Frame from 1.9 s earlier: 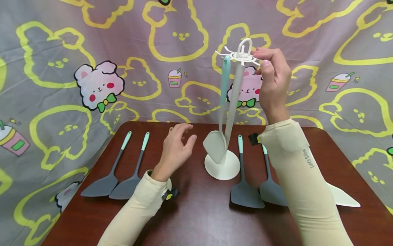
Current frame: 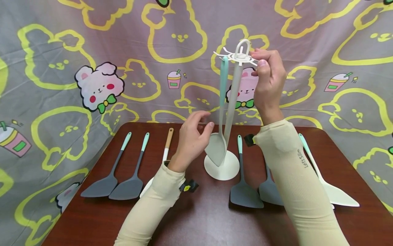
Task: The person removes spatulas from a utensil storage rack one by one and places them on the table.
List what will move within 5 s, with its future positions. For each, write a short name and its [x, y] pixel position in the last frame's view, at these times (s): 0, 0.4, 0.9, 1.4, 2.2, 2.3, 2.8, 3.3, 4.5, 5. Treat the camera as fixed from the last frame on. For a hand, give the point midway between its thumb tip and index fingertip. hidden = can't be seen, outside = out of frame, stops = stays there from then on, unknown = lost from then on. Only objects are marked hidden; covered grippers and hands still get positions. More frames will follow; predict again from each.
white spatula with mint handle: [221, 118] [221, 118] [221, 118] [221, 118] [217, 117] [217, 118] [213, 114] [206, 118] [194, 135] [194, 142]
left hand: [211, 119] [215, 117] [224, 111] [226, 110] [222, 110] [222, 109] [218, 106] [210, 111] [197, 126] [196, 133]

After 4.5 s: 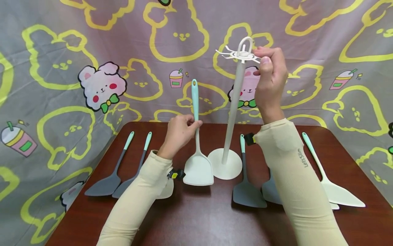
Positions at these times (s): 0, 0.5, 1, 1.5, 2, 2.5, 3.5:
white spatula with mint handle: [197, 133] [197, 140] [193, 147] [192, 151] [192, 154] [192, 156] hidden
left hand: [200, 124] [199, 131] [195, 136] [194, 142] [194, 145] [194, 149] unknown

